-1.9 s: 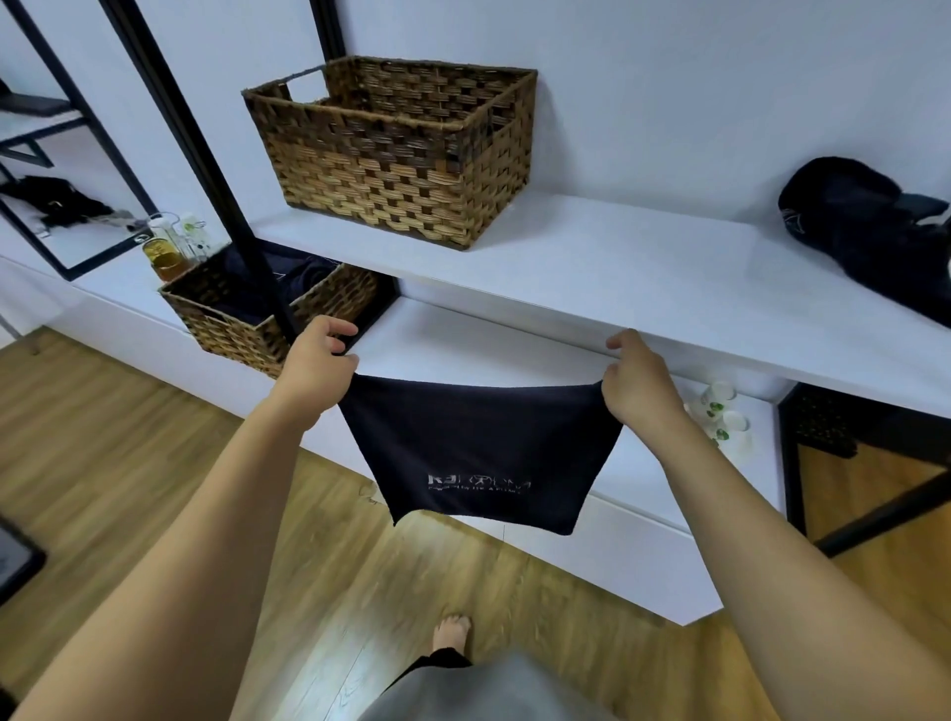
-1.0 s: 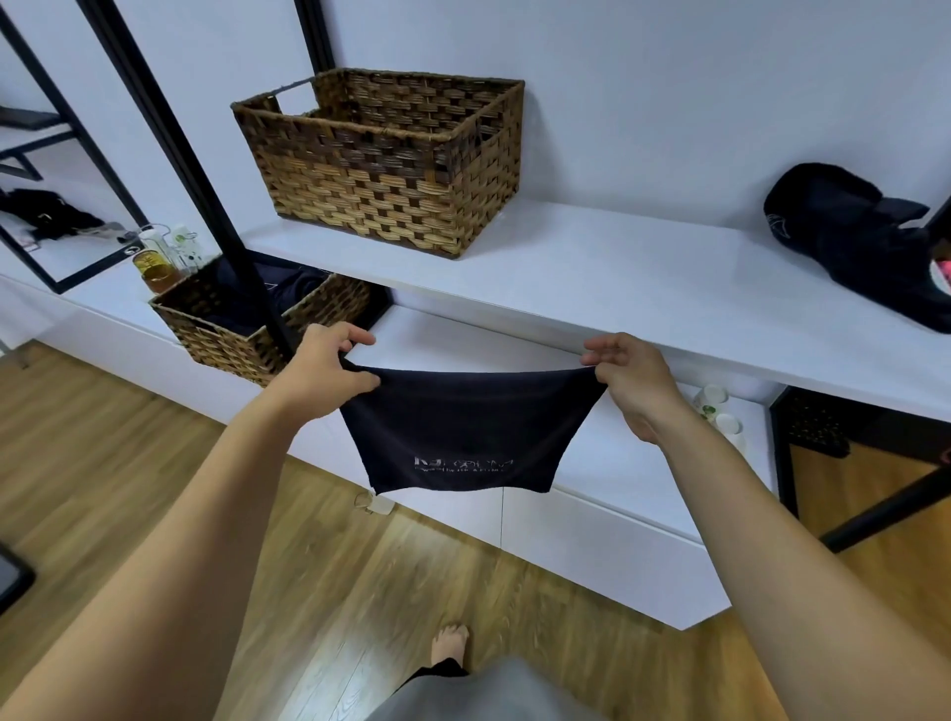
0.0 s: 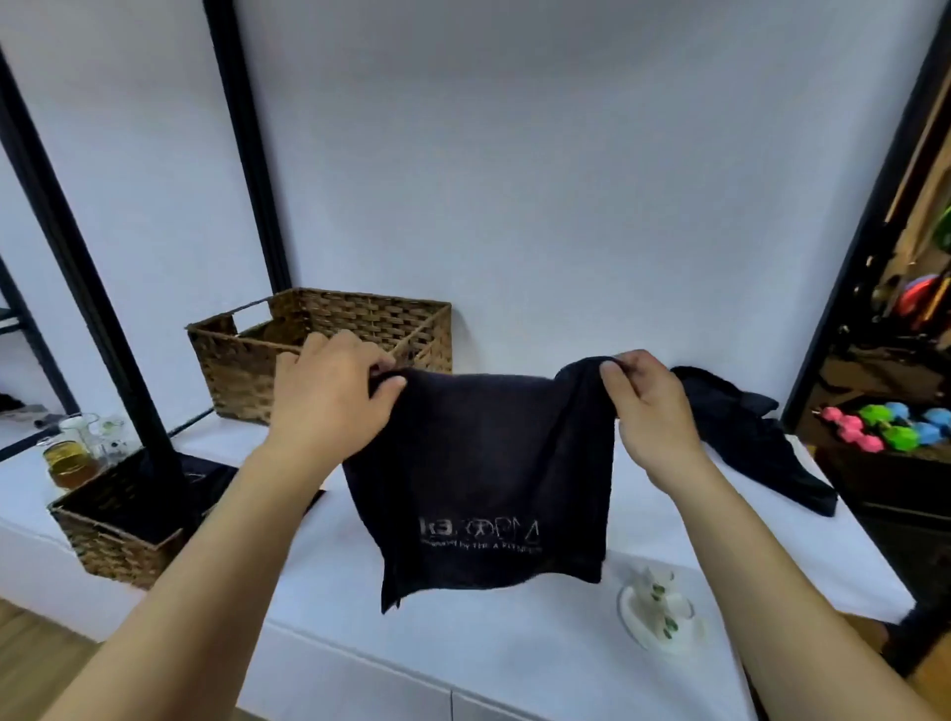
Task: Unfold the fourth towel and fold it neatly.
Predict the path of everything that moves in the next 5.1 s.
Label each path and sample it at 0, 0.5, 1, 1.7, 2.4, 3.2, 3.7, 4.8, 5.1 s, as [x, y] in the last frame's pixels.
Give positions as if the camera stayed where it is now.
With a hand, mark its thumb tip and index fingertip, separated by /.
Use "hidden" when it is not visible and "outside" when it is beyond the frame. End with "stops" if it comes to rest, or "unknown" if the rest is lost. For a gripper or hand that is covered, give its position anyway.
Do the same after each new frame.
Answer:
dark navy towel with logo: [487, 476] [546, 434] [523, 365] [551, 458] [549, 448] [526, 427] [536, 412] [485, 341] [494, 340]
left hand: [405, 370]/[396, 352] [555, 306]/[543, 313] [482, 228]/[478, 236] [612, 406]/[603, 396] [567, 368]/[565, 386] [552, 342]/[559, 342] [539, 339]/[547, 332] [403, 247]/[405, 242] [404, 241]/[407, 238]
right hand: [607, 364]/[599, 375] [557, 361]/[563, 354] [613, 369]/[618, 378] [620, 392]/[597, 396] [602, 396]/[610, 406] [557, 357]/[553, 355] [546, 343]/[554, 332] [596, 347]/[599, 351] [621, 311]/[639, 318]

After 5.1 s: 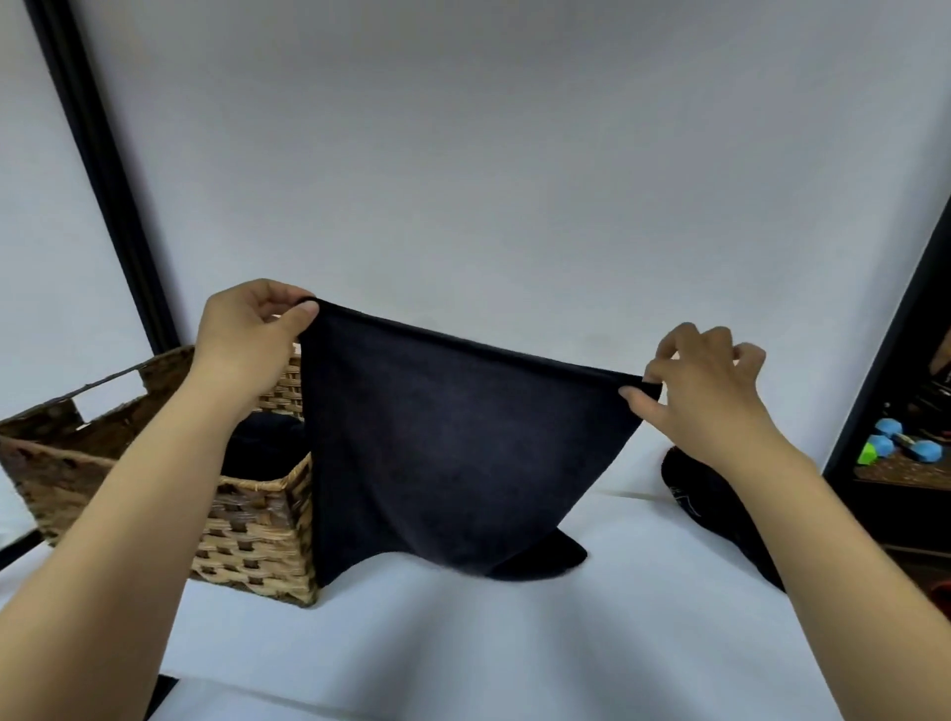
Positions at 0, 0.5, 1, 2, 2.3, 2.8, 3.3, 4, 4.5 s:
dark navy towel with logo: [453, 443] [499, 382] [527, 375] [574, 556] [580, 620] [545, 618] [499, 558] [522, 585] [545, 599]
left hand: [311, 301]/[315, 297] [336, 228]/[338, 228] [340, 216]/[340, 216] [407, 590]/[412, 586] [383, 702]/[398, 695] [441, 627]/[458, 629] [463, 597]/[472, 589] [469, 557]/[483, 547] [488, 565]/[494, 568]
right hand: [628, 390]/[652, 398] [692, 276]/[713, 270] [766, 232]/[768, 238] [768, 654]/[783, 667] outside [606, 592]/[599, 579] [489, 590]/[481, 580] [584, 684]/[566, 658] [638, 718]/[628, 696]

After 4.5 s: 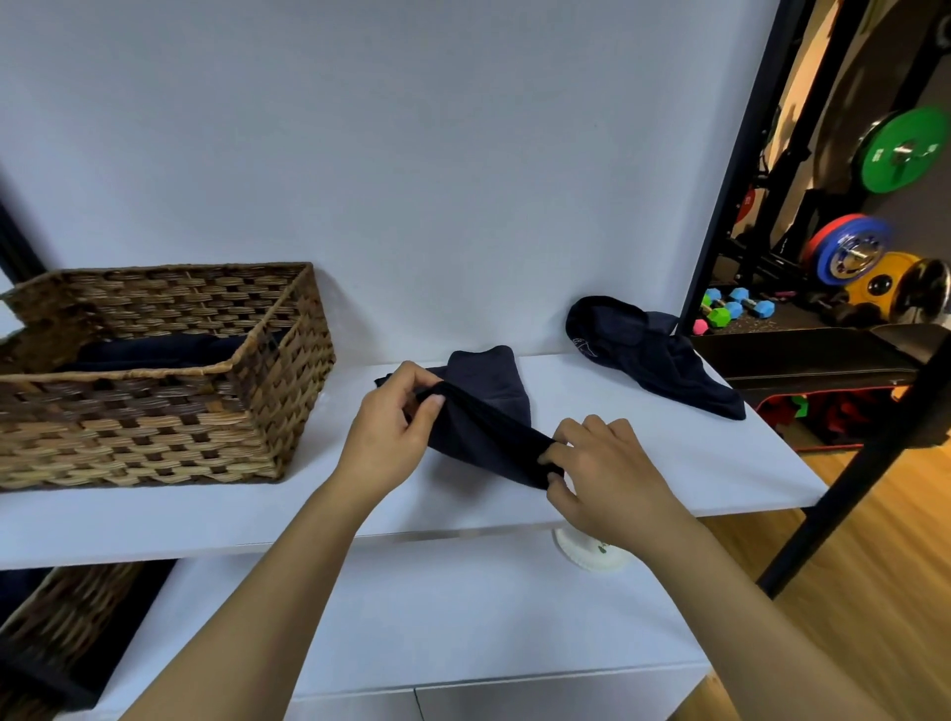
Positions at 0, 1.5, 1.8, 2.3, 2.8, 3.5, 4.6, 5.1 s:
dark navy towel with logo: [483, 413] [486, 433] [484, 433] [492, 418] [473, 373] [476, 291] [462, 442] [463, 442]
left hand: [434, 397]/[439, 396] [431, 446]/[438, 445] [426, 442]/[432, 442] [419, 392]/[427, 388] [376, 173]/[379, 179] [361, 148]/[365, 155] [403, 541]/[411, 515] [429, 532]/[433, 502]
right hand: [558, 474]/[551, 469] [572, 489]/[567, 492] [562, 505]/[561, 510] [562, 440]/[585, 447] [561, 209]/[582, 210] [566, 150]/[563, 158] [545, 534]/[529, 520] [520, 543]/[511, 489]

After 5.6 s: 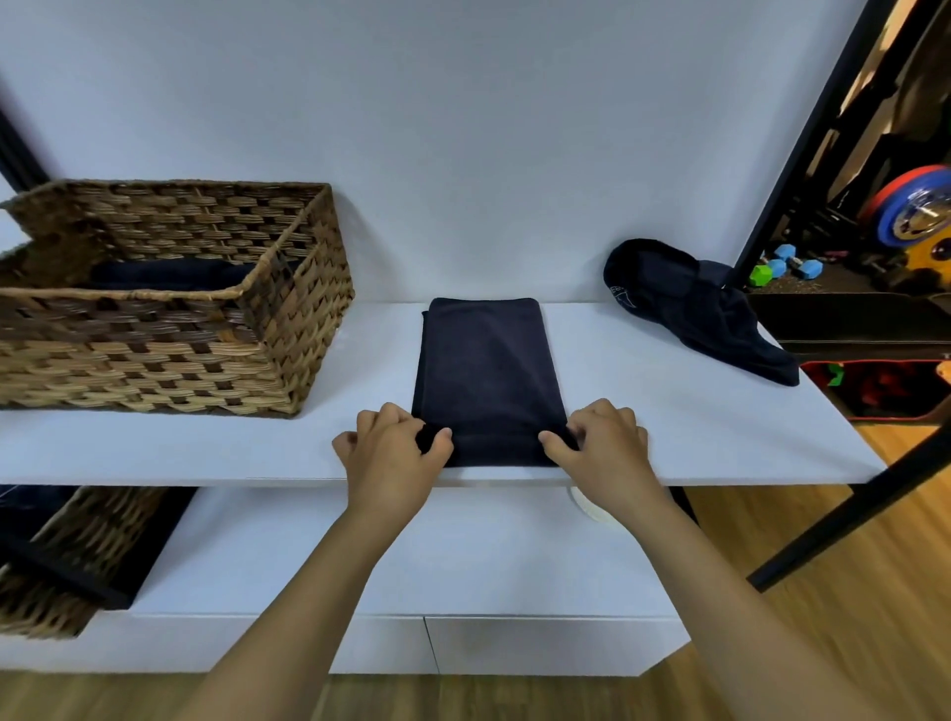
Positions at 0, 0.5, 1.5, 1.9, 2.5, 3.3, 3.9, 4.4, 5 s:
dark navy towel with logo: [487, 387] [485, 383] [487, 379] [481, 388] [479, 384] [494, 381] [497, 376] stops
left hand: [439, 426]/[425, 446] [502, 476]/[513, 443] [449, 434]/[447, 436] [448, 408]/[443, 425] [483, 441]/[478, 423] [486, 413]/[480, 417] [504, 386]/[478, 414] [491, 380]/[480, 392] [517, 407]/[488, 398]
right hand: [546, 431]/[578, 452] [550, 430]/[577, 426] [542, 435]/[548, 437] [541, 410]/[561, 438] [536, 446]/[547, 429] [526, 398]/[540, 430] [523, 407]/[544, 423] [527, 366]/[546, 405] [531, 381]/[549, 399]

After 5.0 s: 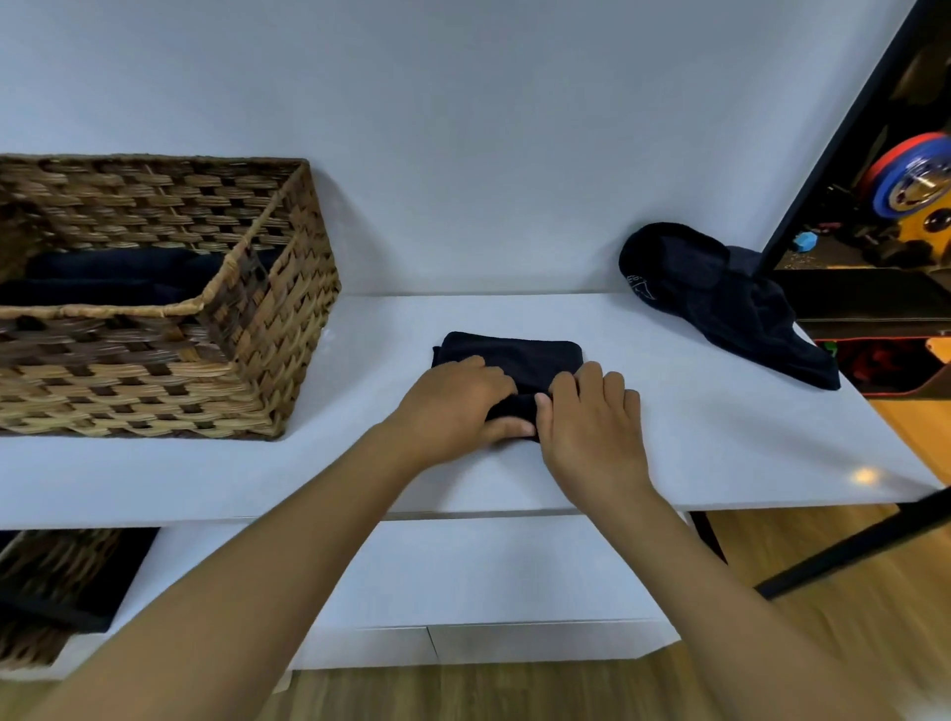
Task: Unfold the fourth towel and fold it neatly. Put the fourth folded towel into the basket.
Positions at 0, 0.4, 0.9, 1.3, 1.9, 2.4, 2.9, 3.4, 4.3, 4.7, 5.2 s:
dark navy towel with logo: [516, 384] [518, 381] [506, 400] [496, 402] [491, 353] [462, 275] [270, 63] outside [207, 287] [215, 300] [222, 301]
left hand: [534, 424]/[500, 411] [516, 344]/[496, 375] [516, 412]/[477, 411] [496, 356]/[480, 386] [510, 343]/[469, 361] [464, 296]/[466, 302] [274, 154]/[230, 46] [42, 185]/[59, 95] [194, 316]/[224, 282] [202, 327]/[229, 273] [205, 322]/[217, 260]
right hand: [550, 394]/[569, 412] [555, 369]/[567, 401] [539, 378]/[557, 405] [532, 370]/[546, 406] [519, 324]/[532, 345] [477, 287]/[477, 265] [268, 133]/[274, 94] [87, 201]/[67, 149] [233, 301]/[267, 282] [243, 323]/[272, 292] [271, 326]/[266, 247]

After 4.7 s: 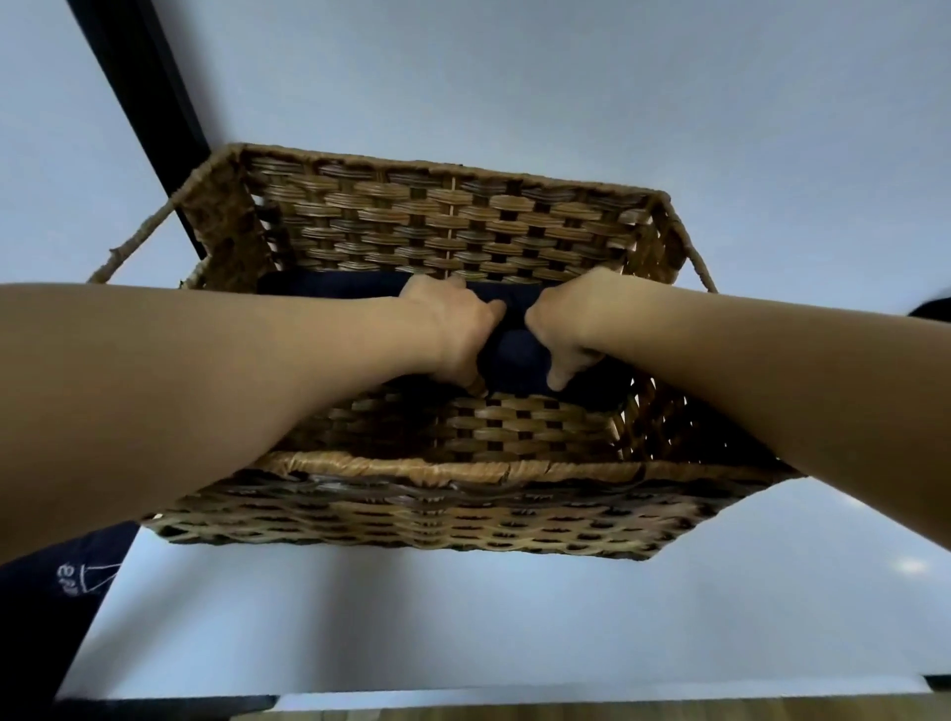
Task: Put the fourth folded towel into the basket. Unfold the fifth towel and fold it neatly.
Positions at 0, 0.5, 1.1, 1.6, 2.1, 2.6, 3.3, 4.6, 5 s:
dark navy towel with logo: [520, 360] [523, 361] [523, 358] [558, 368] stops
dark navy towel with logo: [935, 309] [935, 309] [935, 309] [935, 309] [935, 309] [935, 309] outside [770, 482] [732, 481]
left hand: [488, 388]/[493, 313] [490, 382]/[478, 296] [482, 380]/[485, 291] [541, 139]/outside [817, 163]/[844, 11] outside outside [871, 529]/[834, 494] [835, 438]/[784, 413]
right hand: [545, 388]/[553, 343] [564, 389]/[532, 282] [581, 396]/[529, 287] [557, 186]/[577, 19] [816, 194]/[875, 27] outside outside [913, 518]/[945, 477] outside/[932, 416]

